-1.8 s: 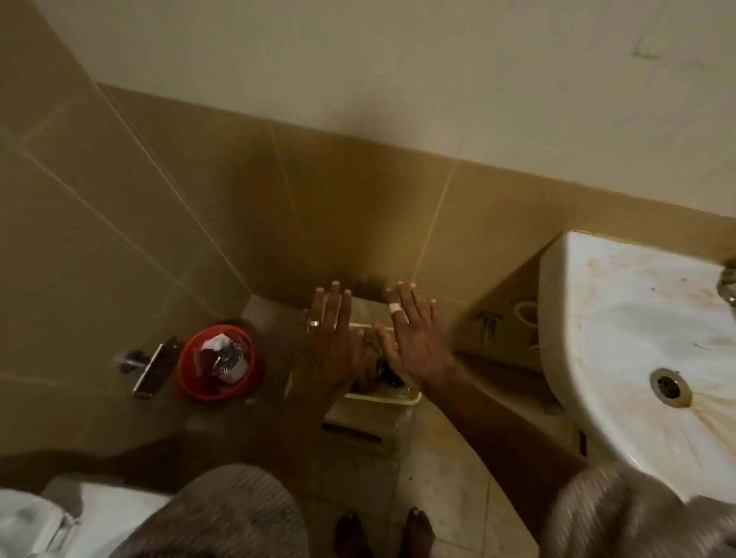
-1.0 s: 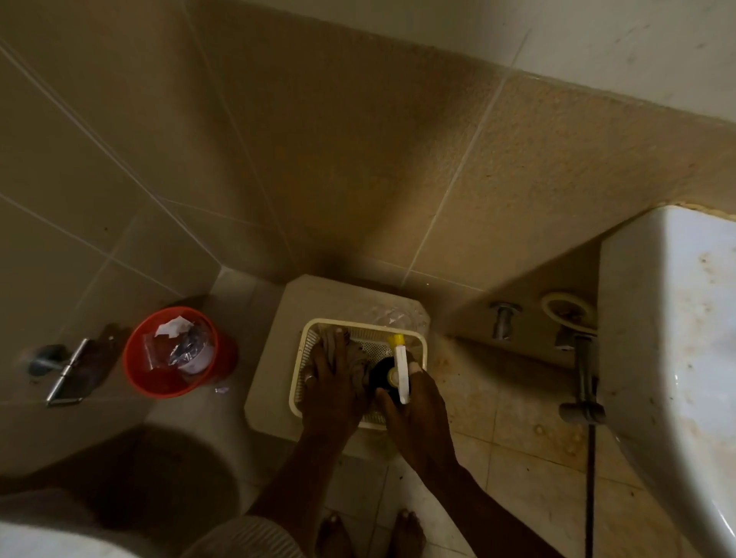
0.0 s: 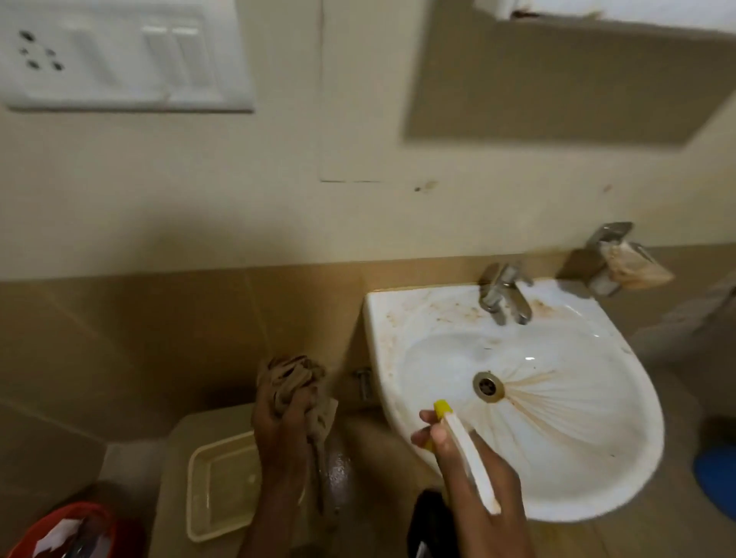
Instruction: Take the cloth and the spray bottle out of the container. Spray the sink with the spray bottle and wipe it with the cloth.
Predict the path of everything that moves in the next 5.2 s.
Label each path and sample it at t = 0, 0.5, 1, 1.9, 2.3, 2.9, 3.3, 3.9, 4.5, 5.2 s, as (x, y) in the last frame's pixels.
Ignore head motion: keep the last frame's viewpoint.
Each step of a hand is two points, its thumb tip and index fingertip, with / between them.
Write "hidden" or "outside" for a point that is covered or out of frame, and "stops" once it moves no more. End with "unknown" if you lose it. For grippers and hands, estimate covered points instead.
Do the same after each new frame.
brown cloth: (297, 385) (382, 358) (390, 354) (394, 320) (408, 319) (428, 318) (408, 331) (388, 339) (395, 334) (397, 340)
black spray bottle with yellow and white trigger: (439, 506) (591, 481) (608, 517) (705, 528) outside outside outside outside outside outside
left hand: (309, 391)/(285, 361) (416, 357)/(389, 336) (429, 354)/(390, 331) (425, 323)/(400, 308) unknown
right hand: (420, 440)/(409, 429) (572, 379)/(555, 400) (545, 417)/(541, 445) (666, 412)/(658, 445) unknown

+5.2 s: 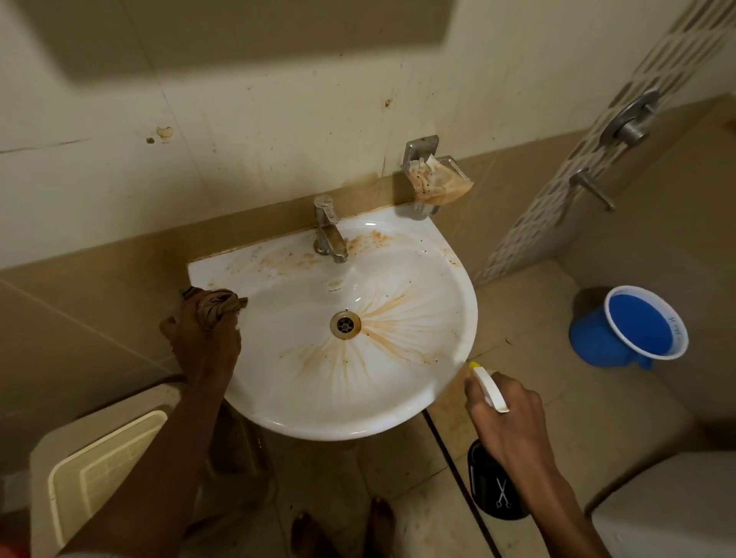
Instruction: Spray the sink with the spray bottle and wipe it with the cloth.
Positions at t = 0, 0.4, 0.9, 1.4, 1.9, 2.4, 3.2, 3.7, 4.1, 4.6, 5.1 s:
brown cloth: (215, 306) (216, 308) (219, 308) (219, 306) (212, 307) (214, 295) (292, 239) (309, 245) (308, 263) (255, 293) (311, 250)
black spray bottle with yellow and white trigger: (493, 465) (496, 413) (469, 354) (435, 336) (369, 363) (364, 414) (394, 399) (371, 382) (370, 382) (371, 384) (378, 379)
left hand: (240, 310)/(217, 299) (235, 315)/(214, 301) (236, 314)/(216, 297) (235, 312)/(209, 296) (222, 312)/(197, 296) (224, 306)/(210, 285) (306, 249)/(287, 220) (318, 265)/(302, 229) (311, 274)/(310, 266) (258, 307)/(268, 294) (306, 261)/(309, 246)
right hand: (473, 377)/(477, 411) (484, 329)/(482, 360) (456, 273)/(457, 304) (414, 255)/(414, 275) (330, 287)/(342, 315) (307, 333)/(326, 362) (364, 318)/(364, 351) (348, 309)/(342, 338) (349, 308)/(341, 335) (347, 309)/(337, 332) (360, 314)/(351, 337)

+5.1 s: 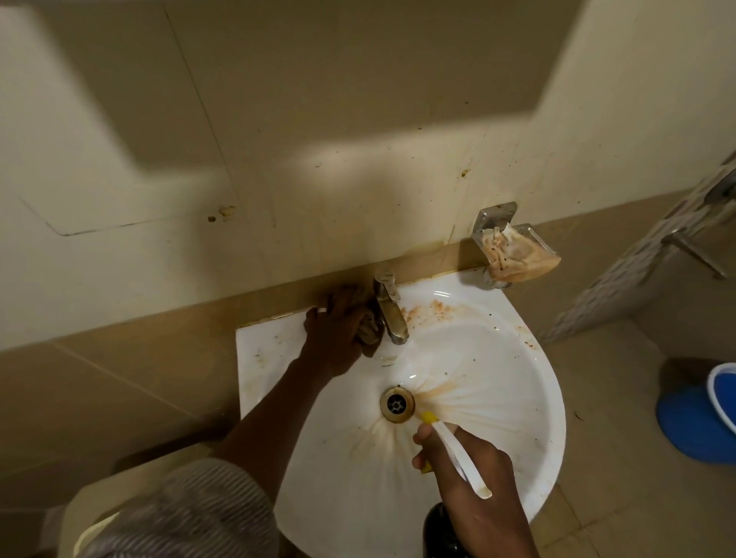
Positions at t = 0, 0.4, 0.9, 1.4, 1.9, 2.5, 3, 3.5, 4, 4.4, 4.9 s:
brown cloth: (365, 322) (349, 323) (299, 333) (273, 362) (263, 434) (287, 343) (258, 420) (276, 500) outside (259, 444) (310, 527)
black spray bottle with yellow and white trigger: (447, 523) (411, 458) (404, 441) (416, 457) (419, 477) (423, 461) (366, 463) (376, 490) (368, 477) (406, 451) (423, 466)
left hand: (358, 336)/(361, 316) (356, 339)/(343, 329) (312, 356)/(302, 342) (288, 390)/(279, 359) (285, 446)/(275, 420) (298, 357)/(297, 335) (281, 433)/(274, 413) (306, 501)/(292, 486) (382, 548)/(360, 550) (293, 454)/(276, 431) (346, 521)/(314, 506)
right hand: (424, 424)/(412, 453) (388, 361)/(380, 389) (378, 342)/(370, 365) (382, 356)/(374, 382) (379, 372)/(371, 396) (392, 365)/(380, 384) (332, 370)/(323, 387) (339, 382)/(329, 408) (341, 369)/(328, 391) (395, 349)/(376, 364) (410, 361)/(390, 377)

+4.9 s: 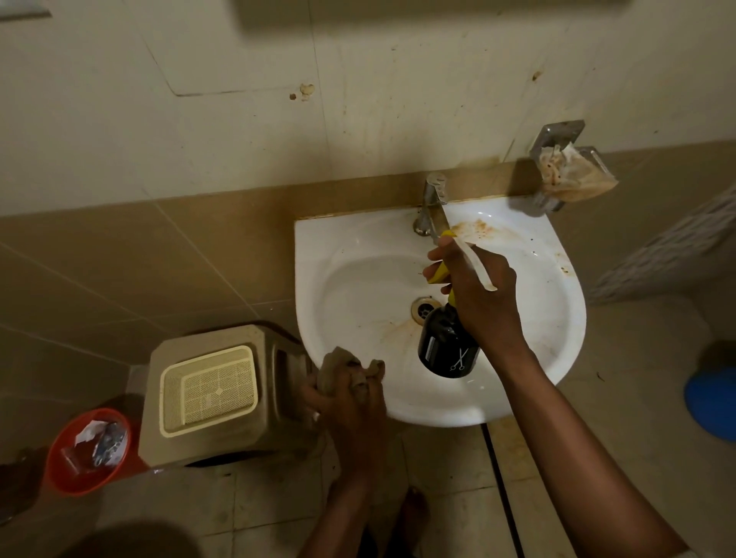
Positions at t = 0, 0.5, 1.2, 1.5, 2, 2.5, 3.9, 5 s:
brown cloth: (347, 370) (432, 400) (328, 335) (321, 294) (324, 249) (323, 353) (319, 279) (314, 239)
black spray bottle with yellow and white trigger: (449, 328) (481, 335) (476, 338) (458, 354) (464, 359) (445, 344) (425, 322) (461, 343)
left hand: (377, 370)/(351, 359) (482, 459)/(455, 414) (346, 353)/(337, 339) (327, 315)/(318, 291) (327, 250)/(318, 234) (352, 362)/(348, 363) (331, 302)/(326, 283) (332, 265)/(327, 242)
right hand: (452, 240)/(432, 255) (490, 239)/(465, 264) (474, 241)/(451, 262) (440, 264)/(425, 285) (443, 273)/(429, 299) (429, 255)/(414, 276) (418, 239)/(399, 253) (462, 252)/(438, 275)

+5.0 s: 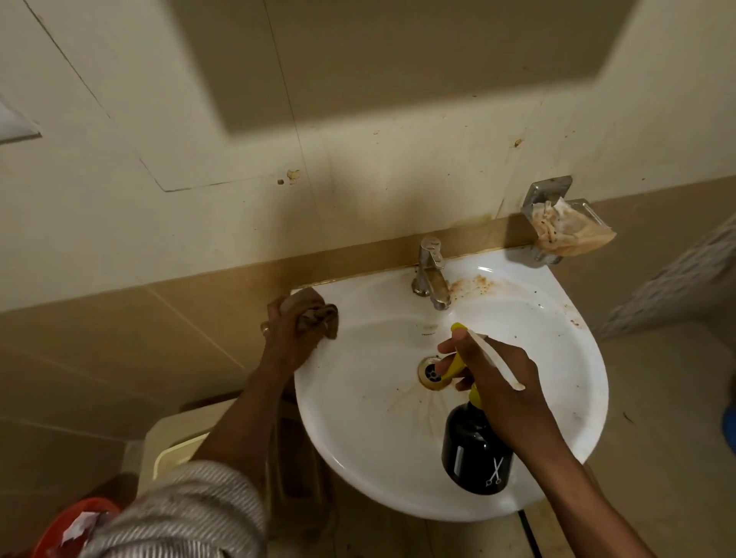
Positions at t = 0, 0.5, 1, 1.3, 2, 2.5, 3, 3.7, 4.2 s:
brown cloth: (311, 311) (314, 392) (348, 411) (335, 355) (463, 432) (497, 430) (381, 457) (561, 442) (366, 403)
black spray bottle with yellow and white trigger: (475, 431) (451, 428) (495, 437) (508, 439) (566, 434) (594, 409) (584, 430) (682, 460) (631, 467)
left hand: (331, 337)/(325, 312) (344, 412)/(332, 404) (379, 435)/(370, 428) (372, 402)/(365, 384) (488, 448)/(466, 423) (487, 425)/(492, 415) (401, 479)/(391, 449) (603, 483)/(581, 448) (378, 438)/(368, 421)
right hand: (465, 327)/(442, 352) (436, 329)/(415, 349) (482, 329)/(457, 353) (501, 331)/(476, 358) (559, 328)/(536, 357) (594, 299)/(563, 330) (587, 316)/(553, 348) (705, 335)/(650, 369) (653, 350)/(603, 367)

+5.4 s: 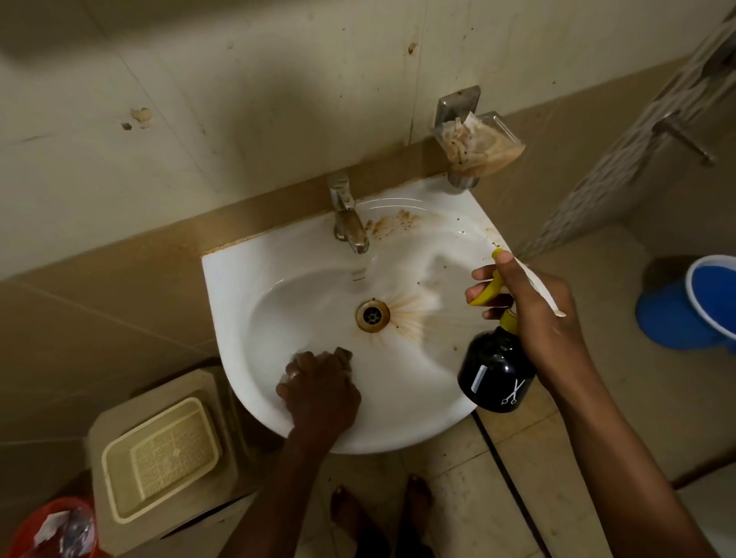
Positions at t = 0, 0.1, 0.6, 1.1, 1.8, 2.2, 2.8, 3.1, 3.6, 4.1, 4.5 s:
brown cloth: (328, 361) (355, 369) (444, 338) (345, 319) (453, 323) (380, 301) (467, 302) (503, 329) (573, 414) (444, 363) (508, 354)
black spray bottle with yellow and white trigger: (499, 354) (508, 353) (553, 343) (511, 355) (529, 348) (504, 351) (528, 368) (555, 362) (657, 354) (629, 377) (654, 390)
left hand: (347, 380)/(331, 370) (374, 381)/(357, 367) (450, 340)/(439, 336) (377, 335)/(347, 312) (452, 326)/(449, 312) (403, 311)/(374, 289) (483, 314)/(482, 294) (510, 336)/(519, 322) (565, 411)/(563, 408) (461, 362)/(453, 353) (523, 361)/(522, 342)
right hand: (501, 255)/(476, 281) (516, 252)/(488, 278) (569, 244)/(533, 276) (516, 262)/(489, 287) (539, 252)/(507, 283) (502, 262)/(480, 288) (533, 273)/(506, 295) (580, 256)/(541, 282) outside/(696, 215) (697, 248)/(647, 263) outside/(688, 266)

